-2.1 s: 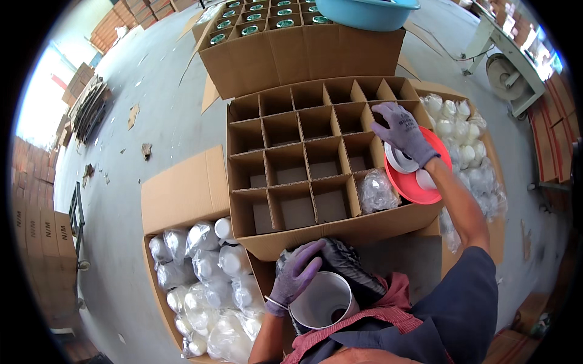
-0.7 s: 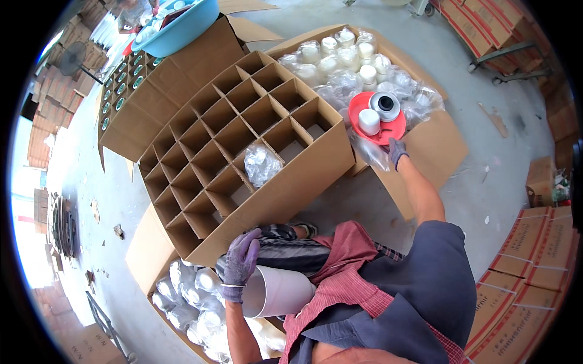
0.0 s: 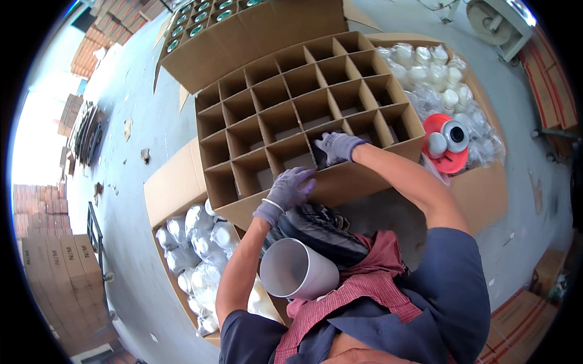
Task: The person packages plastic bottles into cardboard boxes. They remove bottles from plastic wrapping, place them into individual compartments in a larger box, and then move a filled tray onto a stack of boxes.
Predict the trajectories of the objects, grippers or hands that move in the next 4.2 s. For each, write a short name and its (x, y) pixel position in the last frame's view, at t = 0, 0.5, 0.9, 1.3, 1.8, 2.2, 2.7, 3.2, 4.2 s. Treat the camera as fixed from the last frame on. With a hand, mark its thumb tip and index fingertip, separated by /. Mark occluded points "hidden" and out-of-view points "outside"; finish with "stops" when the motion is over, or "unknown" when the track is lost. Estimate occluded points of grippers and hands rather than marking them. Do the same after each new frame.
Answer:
crumpled clear plastic wrap: hidden hidden (338, 144) (366, 201) (278, 233) (117, 200) (398, 175) (396, 122) (407, 106)
empty cardboard box with dividers: (301, 123) (301, 123) (304, 119) (292, 101) (129, 206) (52, 207) (108, 181) stops
left hand: (311, 183)/(311, 170) (269, 207)/(256, 185) (271, 201)/(265, 194) (257, 184)/(254, 180) (161, 362)/outside (66, 240)/(57, 247) (251, 224)/(252, 218) (266, 223)/(266, 213) (287, 202)/(290, 192)
right hand: (328, 161)/(321, 148) (332, 166)/(334, 162) (333, 149)/(331, 144) (364, 185)/(357, 186) (263, 225)/(251, 221) (111, 192)/(109, 192) (400, 163)/(397, 159) (399, 116)/(404, 107) (407, 111)/(410, 100)

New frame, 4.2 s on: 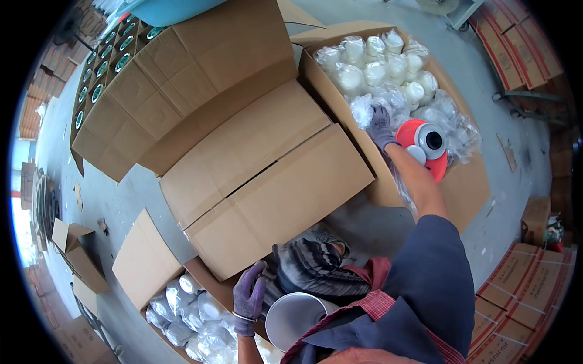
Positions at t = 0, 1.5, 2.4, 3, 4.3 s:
crumpled clear plastic wrap: (366, 110) (342, 118) (327, 118) (339, 133) (339, 133)
blue basin of white caps: (173, 7) (173, 7) (173, 7) outside (365, 58)
left hand: (262, 280)/(262, 266) (292, 208)/(292, 195) (279, 213)/(276, 191) (276, 229)/(270, 207) (223, 228)/(208, 216)
right hand: (367, 117)/(369, 103) (357, 140)/(348, 129) (317, 128)/(325, 115) outside (333, 91)/(326, 90)

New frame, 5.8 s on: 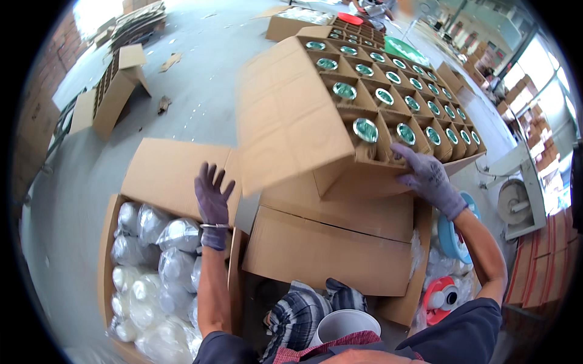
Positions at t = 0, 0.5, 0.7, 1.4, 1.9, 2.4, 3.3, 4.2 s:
divided cardboard box of glass bottles: (383, 114) (373, 134) (383, 127) (373, 164) (358, 170) (355, 175) (356, 190) (367, 197)
left hand: (201, 179)/(210, 165) (279, 134)/(296, 133) (279, 128)/(294, 124) unknown
right hand: (399, 182)/(394, 144) (417, 198)/(422, 176) (445, 174)/(449, 155) (417, 239)/(424, 236) (384, 266)/(389, 268) (463, 173)/(475, 171) (469, 189)/(475, 190) (468, 192)/(471, 193)

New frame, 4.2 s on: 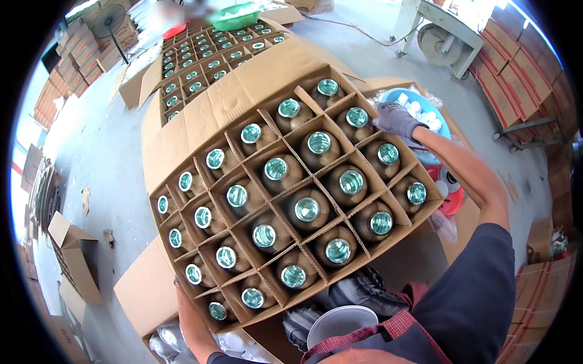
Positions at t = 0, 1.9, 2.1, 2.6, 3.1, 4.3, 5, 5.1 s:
blue basin of white caps: (414, 121) (412, 121) (414, 120) (379, 87) (361, 196) (393, 191) (428, 171) (414, 157)
smartphone in red case: (398, 137) (398, 137) (407, 134) (390, 107) (378, 178) (411, 118) (443, 101) (438, 97)
divided cardboard box of glass bottles: (291, 196) (279, 205) stops
right hand: (374, 121)/(380, 116) (417, 153)/(410, 152) (421, 143)/(415, 142) (441, 122)/(429, 122) (397, 163)/(405, 142) (417, 103)/(426, 101) (450, 94)/(454, 88) (447, 84)/(452, 82)

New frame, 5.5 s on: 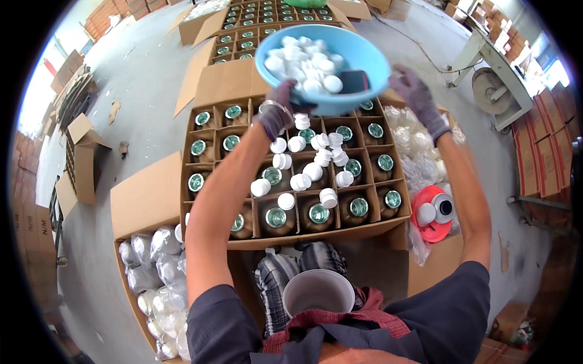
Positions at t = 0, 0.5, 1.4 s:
blue basin of white caps: (322, 68) (285, 53) (285, 53)
smartphone in red case: (353, 82) (310, 52) (310, 52)
left hand: (291, 80)/(294, 86) (291, 143)/(293, 128) (238, 139)/(231, 132)
right hand: (386, 80)/(392, 71) (329, 145)/(334, 131) (363, 126)/(368, 119)

